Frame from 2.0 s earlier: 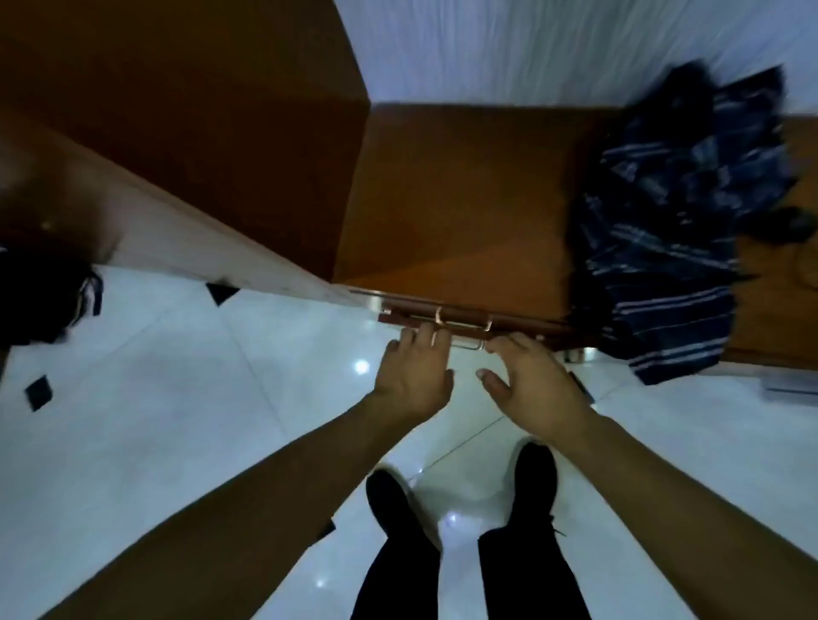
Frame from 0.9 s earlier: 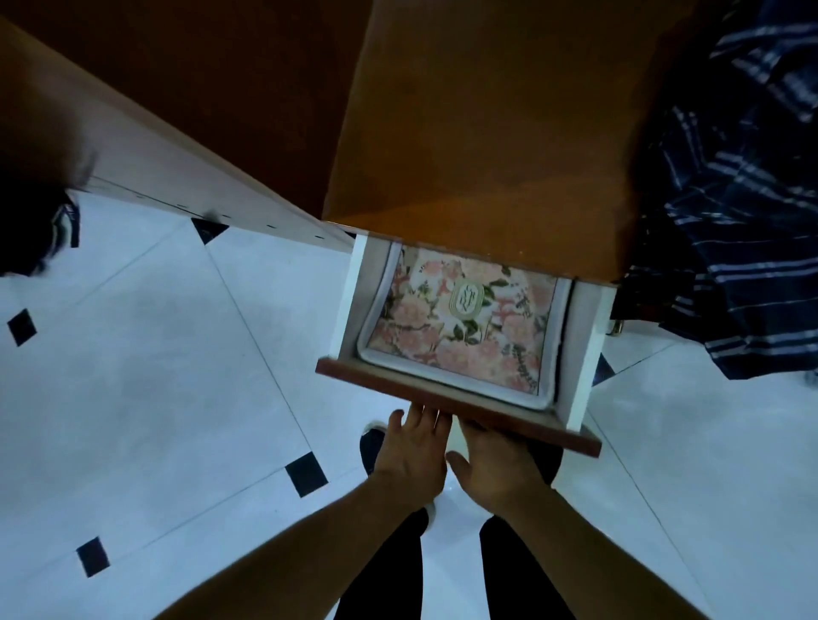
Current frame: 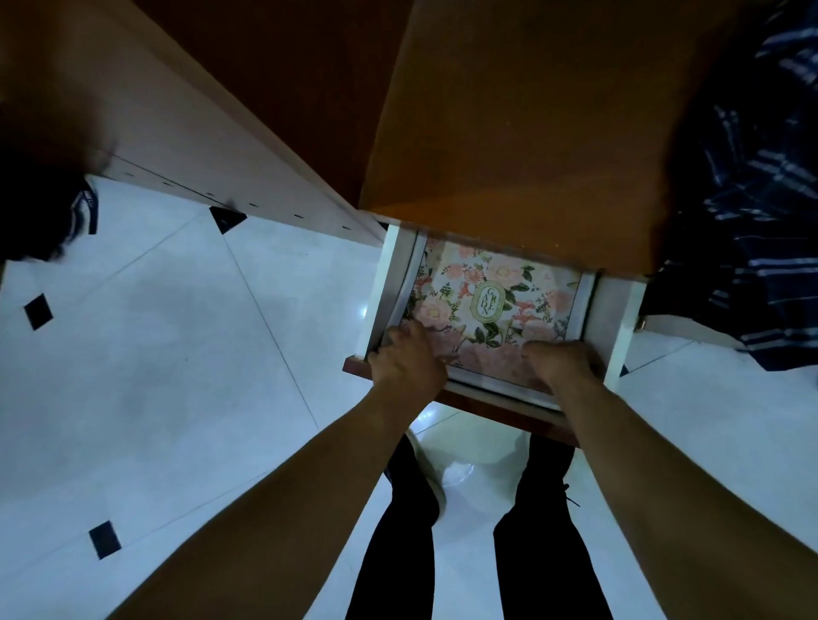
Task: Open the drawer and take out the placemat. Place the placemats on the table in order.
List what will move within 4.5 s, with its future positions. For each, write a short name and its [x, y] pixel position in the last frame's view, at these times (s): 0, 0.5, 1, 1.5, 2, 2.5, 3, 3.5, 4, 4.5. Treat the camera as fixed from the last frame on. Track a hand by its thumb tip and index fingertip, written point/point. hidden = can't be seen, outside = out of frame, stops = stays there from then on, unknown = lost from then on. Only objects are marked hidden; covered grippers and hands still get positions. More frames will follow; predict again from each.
pink floral placemat: [488, 307] [488, 307] [506, 308] [514, 376] outside hidden hidden hidden hidden hidden
left hand: [436, 363]/[412, 333] [430, 365]/[411, 340] [406, 349]/[388, 352] [420, 383]/[405, 383] outside unknown
right hand: [519, 340]/[562, 349] [526, 339]/[540, 346] [567, 343]/[564, 340] [592, 401]/[602, 436] unknown

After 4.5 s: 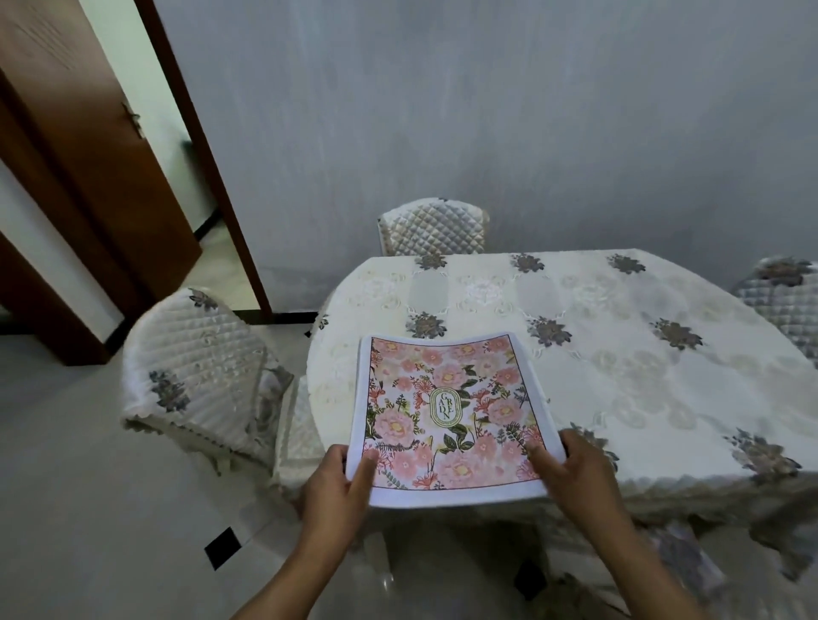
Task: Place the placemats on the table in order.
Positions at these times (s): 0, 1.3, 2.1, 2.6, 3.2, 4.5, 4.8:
pink floral placemat: [446, 412] [457, 396] [550, 372] [681, 368] [666, 391] [648, 402] [648, 402]
left hand: [374, 451]/[364, 462] [404, 431]/[401, 437] [475, 414]/[473, 421] [628, 403]/[629, 410] [628, 416]/[633, 423] [661, 437]/[636, 415] [646, 433]/[616, 410]
right hand: [528, 445]/[542, 456] [523, 413]/[529, 426] [668, 408]/[673, 429] [799, 395]/[812, 414] [754, 406]/[759, 418] [678, 428]/[668, 403] [704, 422]/[695, 401]

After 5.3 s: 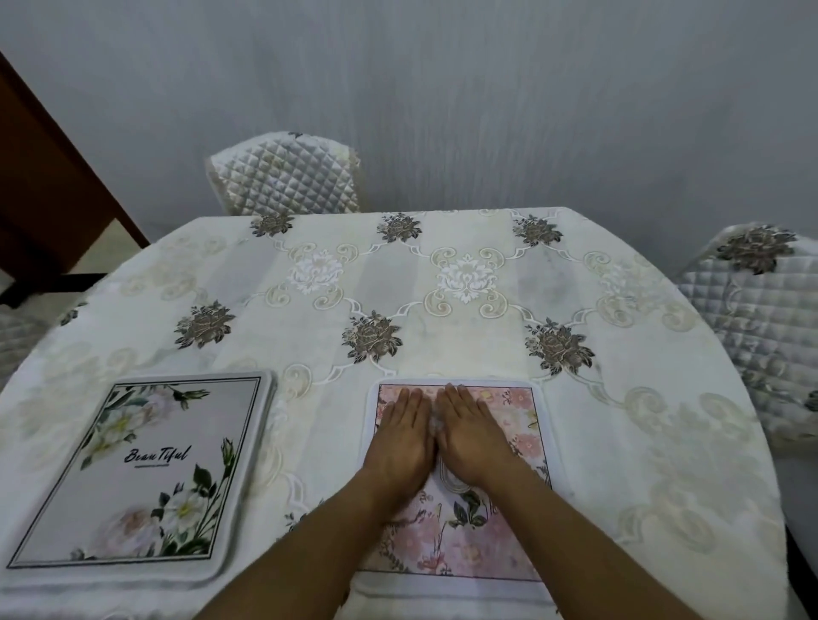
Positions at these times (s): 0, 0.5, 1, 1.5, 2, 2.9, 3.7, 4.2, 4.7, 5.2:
white rose placemat with script lettering: [150, 465] [150, 465] [150, 465] [150, 465] [150, 465] [150, 465] [160, 464] [136, 466] [107, 533] outside
left hand: [429, 427]/[423, 393] [397, 413]/[387, 379] [406, 551]/[389, 502] outside/[232, 612] outside outside [3, 553]/[7, 539] outside outside outside
right hand: [437, 421]/[442, 385] [499, 412]/[509, 379] [503, 545]/[515, 514] [397, 606]/[417, 572] outside [177, 527]/[199, 512] [183, 525]/[197, 510] [162, 515]/[172, 506] outside unknown

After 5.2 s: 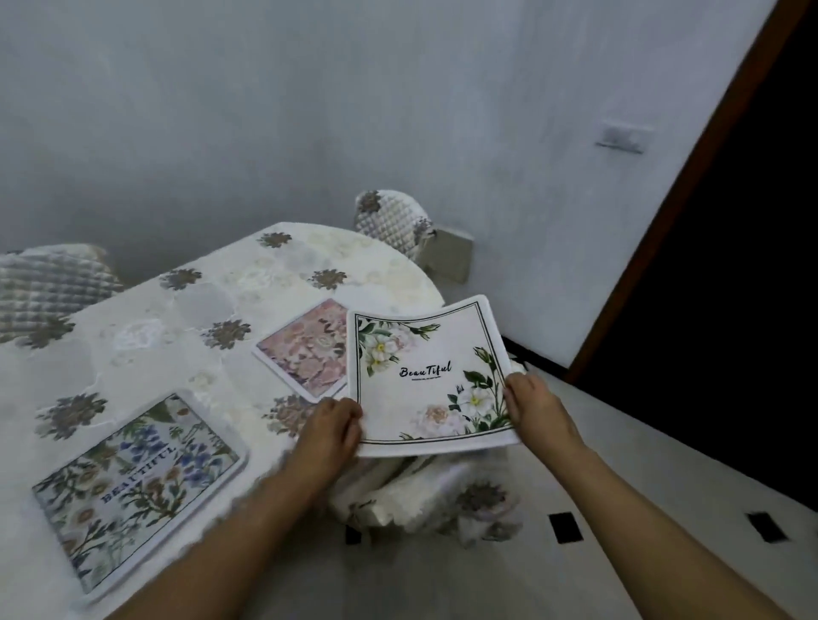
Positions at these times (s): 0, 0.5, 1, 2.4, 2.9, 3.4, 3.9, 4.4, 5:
white rose placemat with script lettering: [427, 377] [557, 316] [549, 263] [413, 194] [374, 201] [360, 223] [353, 241] stops
left hand: [354, 425]/[358, 415] [502, 356]/[507, 350] [505, 287]/[507, 280] [413, 218]/[410, 212] [402, 212]/[398, 212] [392, 233]/[391, 232] [393, 247]/[393, 244] [368, 240]/[360, 250] [352, 253]/[341, 263]
right hand: [508, 392]/[512, 394] [632, 323]/[631, 323] [600, 275]/[604, 267] [436, 187]/[433, 183] [377, 191]/[370, 189] [351, 210]/[345, 210] [344, 230]/[340, 232] [368, 237]/[357, 244] [348, 246]/[334, 255]

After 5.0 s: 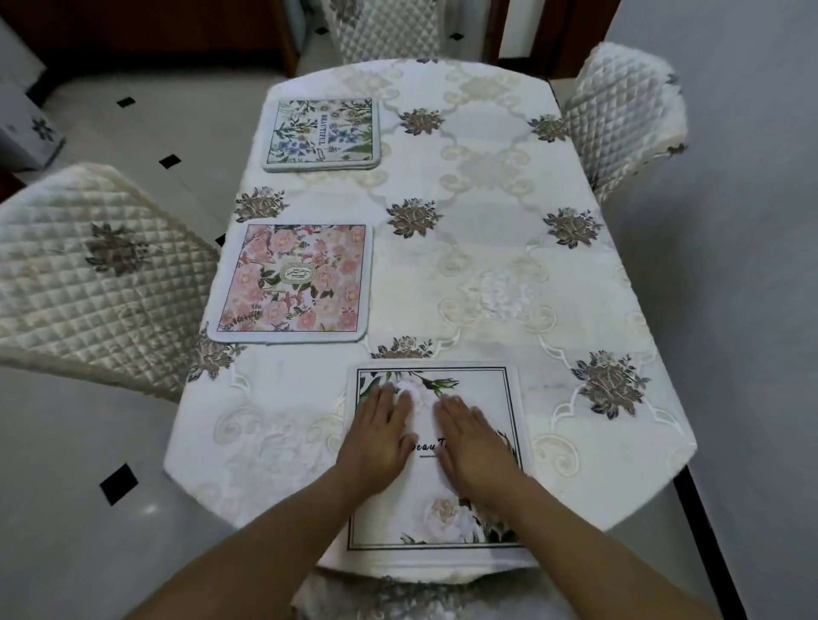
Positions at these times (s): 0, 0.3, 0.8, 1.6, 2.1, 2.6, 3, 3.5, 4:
left hand: [413, 431]/[404, 390] [414, 387]/[409, 351] [369, 481]/[342, 449] [255, 529]/[234, 506] outside outside outside outside outside
right hand: [439, 441]/[440, 400] [425, 398]/[422, 358] [490, 491]/[507, 447] [396, 508]/[412, 502] outside/[82, 588] outside outside outside outside

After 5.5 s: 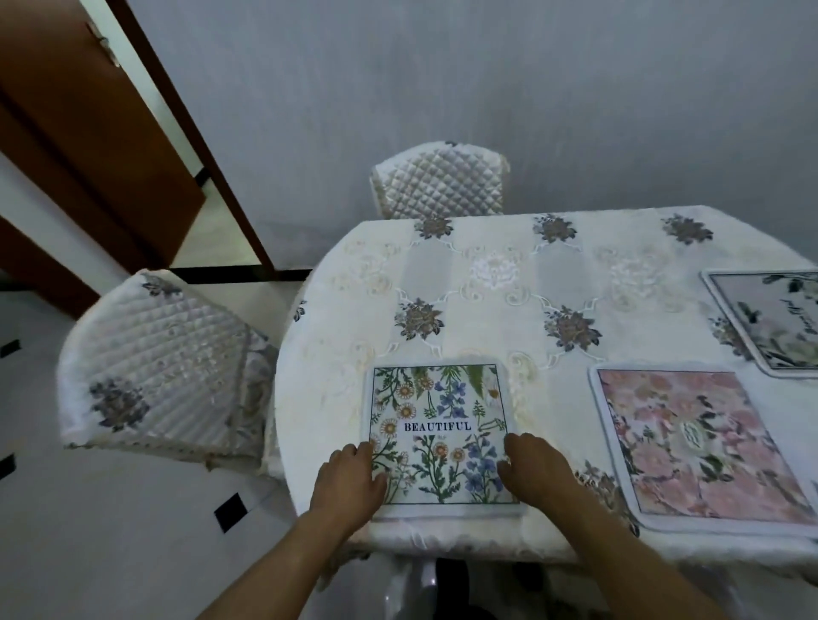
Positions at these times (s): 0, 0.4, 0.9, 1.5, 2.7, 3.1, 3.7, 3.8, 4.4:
wildflower BEAUTIFUL placemat: [437, 432] [437, 432] [425, 410] [211, 430] [8, 305] [49, 257] [162, 194] [181, 187] [278, 174]
left hand: [385, 471]/[370, 449] [385, 464]/[366, 462] [358, 424]/[353, 433] [113, 493]/[106, 504] outside outside [105, 177]/[99, 178] [129, 170]/[123, 172] [265, 146]/[261, 146]
right hand: [500, 460]/[510, 456] [507, 449]/[520, 451] [495, 411]/[497, 422] [279, 400]/[285, 409] [51, 277]/[54, 284] [71, 252]/[71, 259] [173, 200]/[167, 204] [189, 192]/[183, 196] [259, 193]/[250, 190]

